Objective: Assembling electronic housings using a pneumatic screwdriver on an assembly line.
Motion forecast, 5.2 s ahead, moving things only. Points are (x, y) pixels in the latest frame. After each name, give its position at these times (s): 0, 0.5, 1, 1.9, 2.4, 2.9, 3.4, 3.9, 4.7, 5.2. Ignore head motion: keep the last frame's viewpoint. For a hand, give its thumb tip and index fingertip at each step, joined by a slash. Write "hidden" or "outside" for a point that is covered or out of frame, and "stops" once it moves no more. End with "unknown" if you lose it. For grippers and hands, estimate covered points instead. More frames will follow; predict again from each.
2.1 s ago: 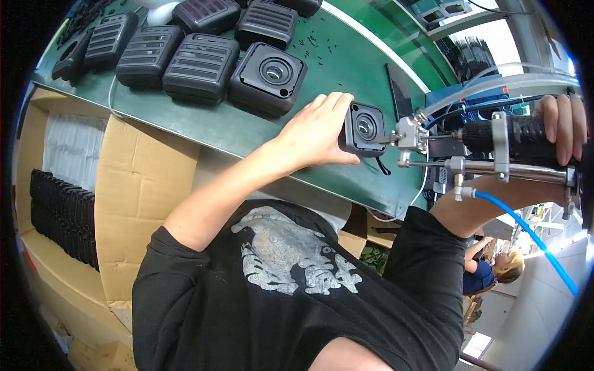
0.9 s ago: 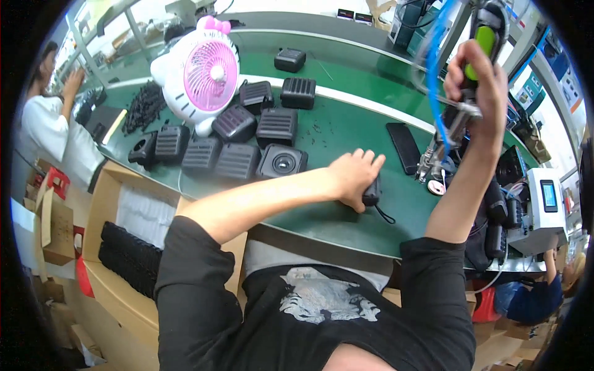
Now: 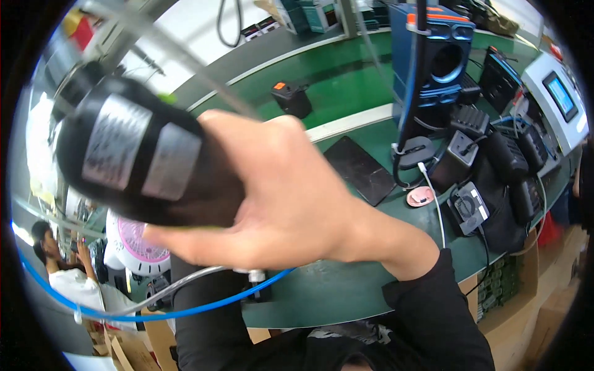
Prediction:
pneumatic screwdriver: (190, 181) (159, 190) (255, 121) (286, 267) (305, 244) (278, 263) (362, 292) (298, 325) (255, 256) (245, 274)
black speaker housing with strap: (204, 140) (205, 134) (218, 195) (318, 293) (326, 290) (322, 284) (319, 273) (319, 271) (305, 286) (304, 285)
left hand: (250, 123)/(226, 111) (210, 143)/(192, 128) (223, 204)/(215, 166) (348, 299)/(312, 255) (347, 296)/(316, 255) (340, 285)/(312, 251) (342, 276)/(309, 242) (342, 278)/(310, 244) (336, 290)/(293, 248) (337, 289)/(293, 251)
right hand: (173, 237)/(208, 173) (151, 243)/(199, 184) (174, 185)/(206, 109) unknown

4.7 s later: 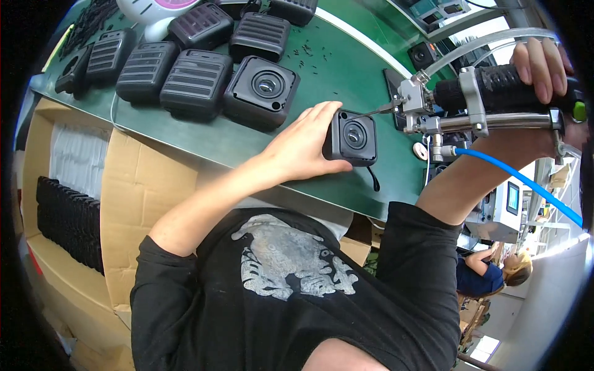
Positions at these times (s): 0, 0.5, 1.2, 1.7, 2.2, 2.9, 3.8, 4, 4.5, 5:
pneumatic screwdriver: (492, 91) (439, 80) (489, 139) (467, 133) (503, 67) (491, 28) (493, 27) (496, 52) (486, 77) (497, 97)
black speaker housing with strap: (352, 138) (351, 137) (352, 138) (353, 136) (363, 115) hidden hidden hidden (411, 46) (411, 46)
black speaker housing with strap: hidden hidden hidden hidden outside hidden outside outside (402, 180) (420, 186)
left hand: (345, 167)/(336, 102) (345, 168)/(336, 104) (344, 167)/(335, 104) (338, 165)/(332, 103) (333, 129)/(370, 76) (376, 23)/outside outside (331, 9)/outside (340, 139)/(333, 116) (346, 183)/(347, 120)

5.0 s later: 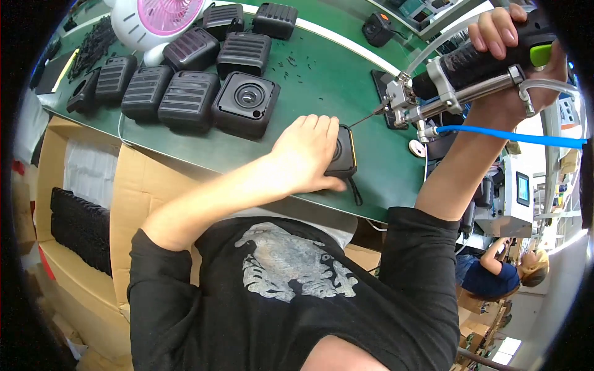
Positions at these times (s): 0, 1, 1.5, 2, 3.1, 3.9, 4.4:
pneumatic screwdriver: (469, 67) (484, 116) (488, 141) (508, 156) hidden (410, 79) (492, 120)
black speaker housing with strap: (341, 152) (322, 153) (325, 149) (328, 146) (324, 142) (327, 141) (330, 143)
left hand: (337, 185)/(332, 122) (330, 175)/(328, 128) (331, 174)/(328, 129) (327, 181)/(333, 126) (344, 176)/(324, 107) (338, 178)/(324, 115) (338, 178)/(323, 115)

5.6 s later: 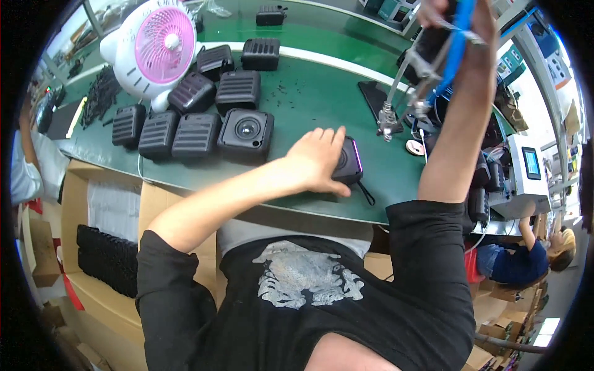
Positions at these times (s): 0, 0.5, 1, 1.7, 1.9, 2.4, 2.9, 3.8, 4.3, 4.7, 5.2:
pneumatic screwdriver: (432, 46) (425, 8) outside outside outside (424, 21) (437, 51) (407, 58) (390, 82) (480, 93) (425, 124)
black speaker housing with strap: (346, 160) (341, 38) (373, 46) stops
black speaker housing with strap: (271, 16) (271, 16) (278, 16) (287, 17) (291, 14) (326, 152) (326, 167) (330, 162) stops
left hand: (343, 191)/(340, 129) (327, 64)/(330, 25) (306, 35)/(297, 6) (273, 26)/(276, 5) (277, 23)/(277, 5) (304, 157)/(319, 128) (325, 154)/(323, 144) (332, 190)/(321, 142) (331, 193)/(326, 141) (331, 186)/(324, 141) (332, 187)/(321, 144)
right hand: outside outside outside outside outside outside outside (518, 22)/outside (468, 28)/(416, 27) unknown

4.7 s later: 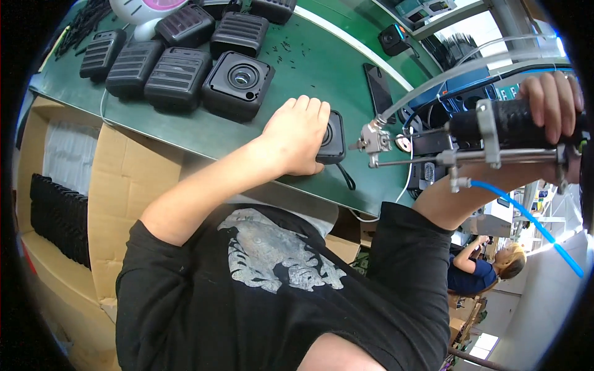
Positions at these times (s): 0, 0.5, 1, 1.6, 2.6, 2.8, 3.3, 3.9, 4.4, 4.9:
pneumatic screwdriver: (506, 122) (460, 130) (493, 128) (453, 66) (479, 127) (463, 126) (425, 109) (497, 60) (455, 10) outside
black speaker housing with strap: (330, 137) (330, 137) (338, 137) (329, 135) (331, 135) (330, 135) (326, 132) (335, 99) (367, 57) (389, 30)
left hand: (316, 160)/(320, 110) (316, 161)/(317, 113) (323, 162)/(325, 112) (320, 164)/(312, 103) (321, 166)/(313, 102) (321, 167)/(311, 104) (316, 164)/(308, 105) (317, 114)/(348, 68) (359, 29)/(355, 4) outside
right hand: (581, 160)/(569, 103) (570, 168)/(533, 107) (579, 163)/(552, 101) (569, 96)/(523, 28) unknown

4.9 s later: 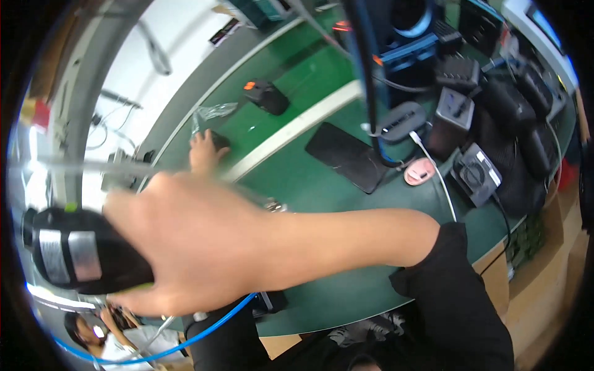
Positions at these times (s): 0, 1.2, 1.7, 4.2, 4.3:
pneumatic screwdriver: (121, 250) (229, 262) (219, 269) (217, 299) (229, 289)
black speaker housing with strap: (217, 143) (322, 281) (334, 283) (332, 275) (330, 276)
left hand: (225, 150)/(207, 129) (294, 283)/(299, 264) (353, 288)/(308, 257) (346, 284)/(308, 254) (347, 284)/(308, 255)
right hand: (141, 291)/(153, 232) (92, 256)/(131, 214) unknown

